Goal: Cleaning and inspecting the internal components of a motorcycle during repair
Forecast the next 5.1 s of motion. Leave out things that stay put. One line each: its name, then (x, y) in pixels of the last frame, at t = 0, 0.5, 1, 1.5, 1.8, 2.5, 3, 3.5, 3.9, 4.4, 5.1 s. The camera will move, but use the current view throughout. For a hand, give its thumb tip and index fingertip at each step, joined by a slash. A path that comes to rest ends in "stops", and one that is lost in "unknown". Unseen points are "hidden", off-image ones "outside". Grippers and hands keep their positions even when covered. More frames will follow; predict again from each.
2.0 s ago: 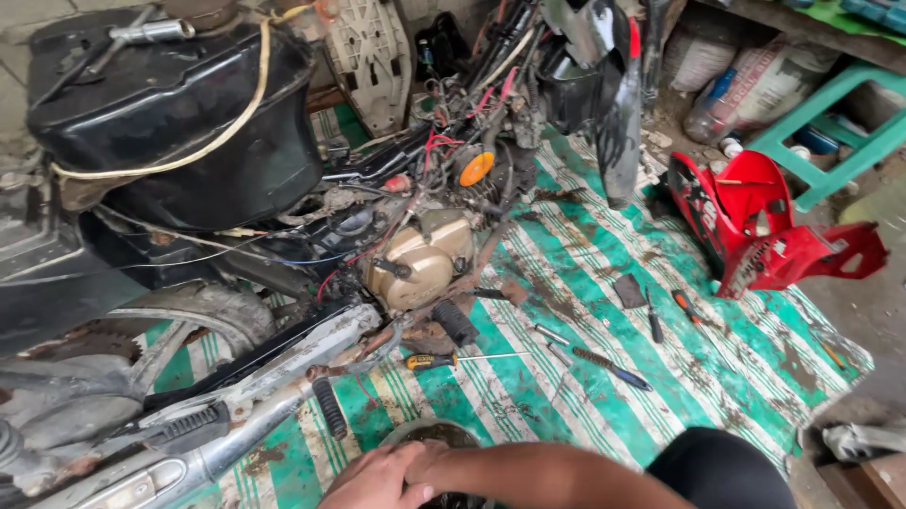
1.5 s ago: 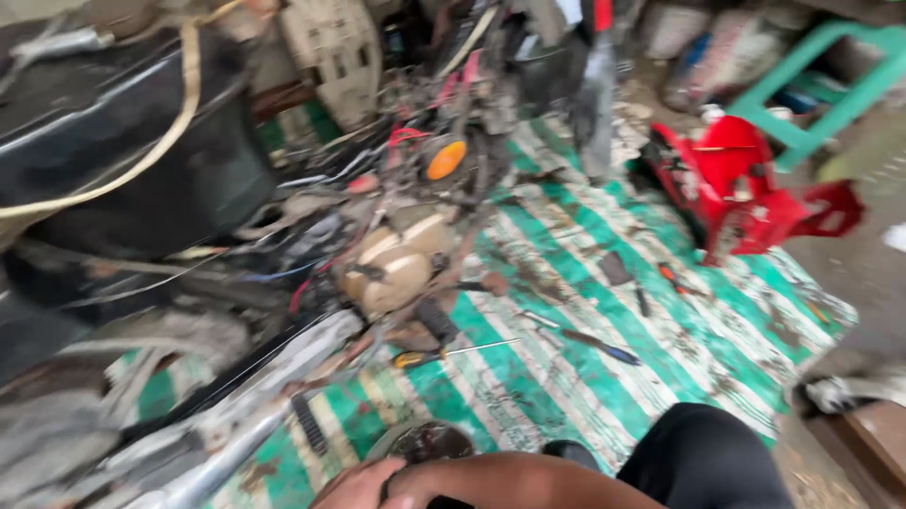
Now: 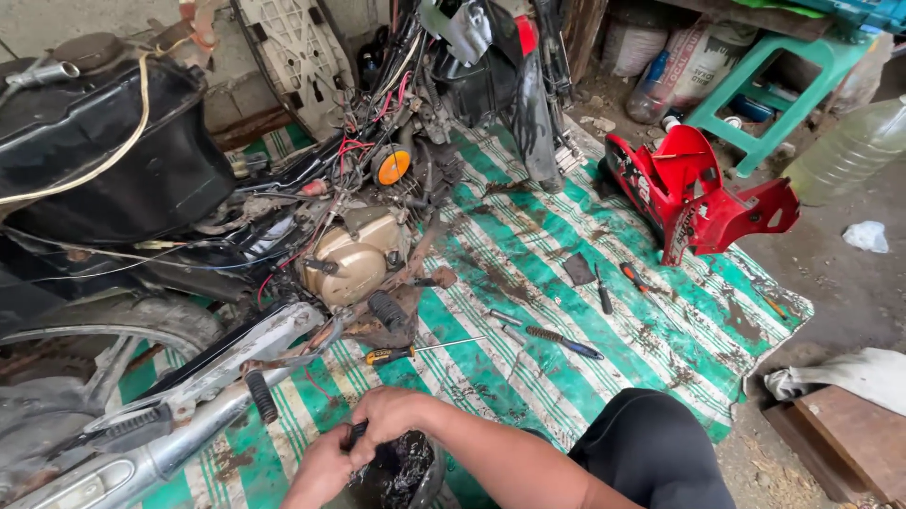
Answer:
black cleaning rag: (357, 436) (373, 451) (368, 450) (369, 419) (357, 404) (359, 393) (377, 447) (389, 471) (343, 420) (340, 429) (353, 462)
left hand: (372, 451)/(358, 448) (364, 460)/(364, 440) (358, 473)/(364, 446) (350, 440)/(348, 428) (349, 425)/(352, 390) (336, 395)/(333, 388) (376, 465)/(370, 458) outside/(392, 488) (316, 438)/(326, 411) (320, 418)/(320, 429) (321, 484)/(325, 491)
right hand: (359, 462)/(364, 436) (398, 438)/(378, 437) (382, 464)/(393, 450) (392, 420)/(380, 405) (375, 426)/(366, 399) (402, 345)/(380, 345) (382, 434)/(380, 437) (385, 480)/(389, 467) (368, 409)/(371, 413) (344, 409)/(358, 417) (370, 471)/(373, 461)

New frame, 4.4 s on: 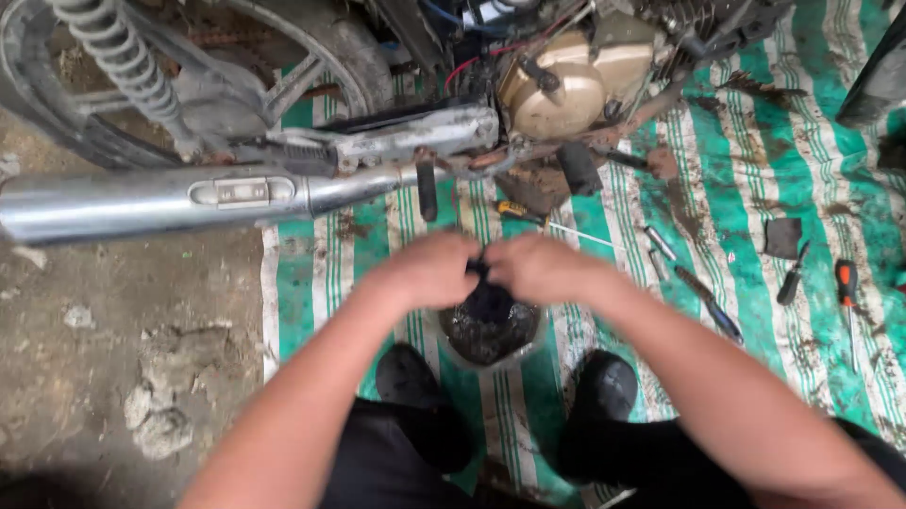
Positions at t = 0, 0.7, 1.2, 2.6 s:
black cleaning rag: (486, 294) (467, 320) (510, 301) (495, 319)
left hand: (481, 278)/(473, 288) (436, 325)/(434, 330) (466, 294)/(461, 272) (489, 259)/(495, 290)
right hand: (491, 273)/(499, 287) (475, 335)/(483, 329) (538, 286)/(534, 279) (482, 338)/(481, 340)

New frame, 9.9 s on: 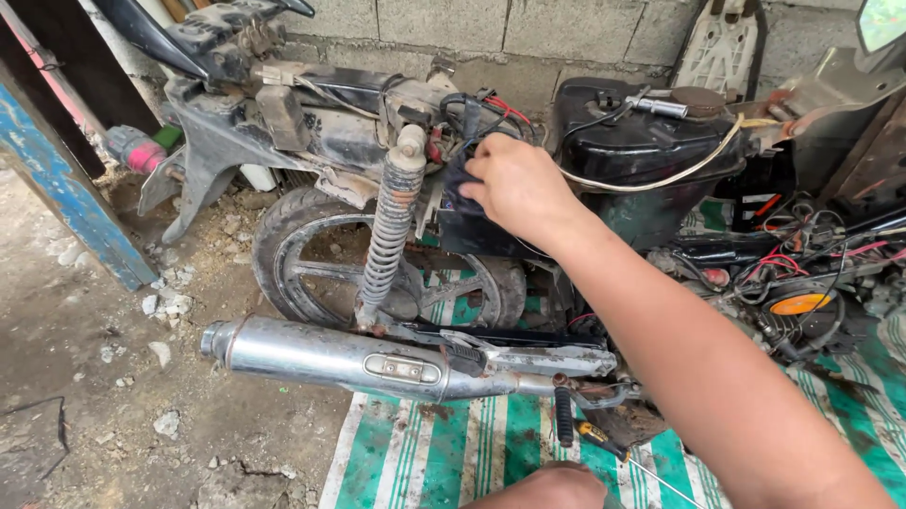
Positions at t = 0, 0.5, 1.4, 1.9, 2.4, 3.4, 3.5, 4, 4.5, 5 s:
black cleaning rag: (467, 173) (531, 115) (442, 194) (546, 151) (533, 178) (541, 235) (545, 231) (576, 254) (578, 296) (563, 375)
right hand: (468, 192)/(472, 176) (551, 132)/(534, 104) (447, 223)/(423, 203) (569, 172)/(533, 147) (565, 184)/(536, 158) (543, 235)/(551, 209) (545, 239)/(544, 205) (567, 267)/(582, 230) (595, 276)/(590, 262) (584, 338)/(566, 326)

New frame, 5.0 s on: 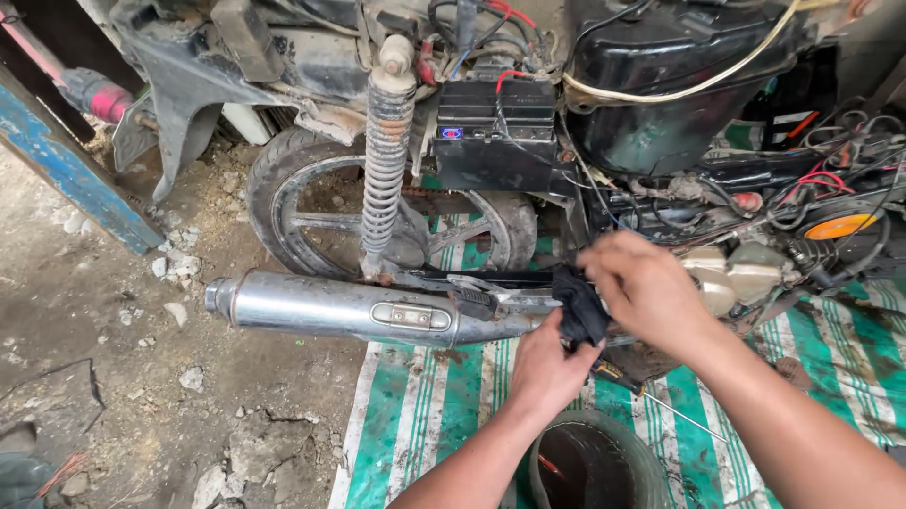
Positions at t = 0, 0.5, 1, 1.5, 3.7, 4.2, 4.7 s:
left hand: (600, 340)/(581, 326) (585, 347)/(568, 311) (587, 350)/(571, 315) (584, 355)/(579, 337) (632, 480)/(616, 450) unknown
right hand: (601, 265)/(581, 253) (582, 164)/(558, 122) (601, 218)/(584, 158) (779, 373)/(757, 345) unknown

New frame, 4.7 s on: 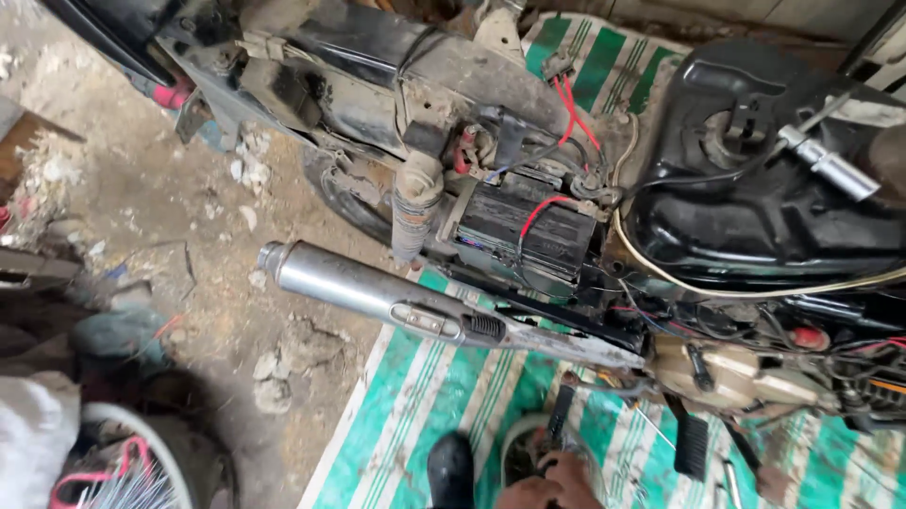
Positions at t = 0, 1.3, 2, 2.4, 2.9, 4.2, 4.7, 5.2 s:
black cleaning rag: hidden outside (315, 39) (328, 23) (382, 43) outside outside outside
left hand: (564, 503)/(564, 497) outside outside outside outside outside outside outside
right hand: (554, 471)/(536, 469) (404, 5)/outside (333, 72)/(305, 47) (330, 40)/(324, 18) (385, 71)/(366, 30) outside outside outside

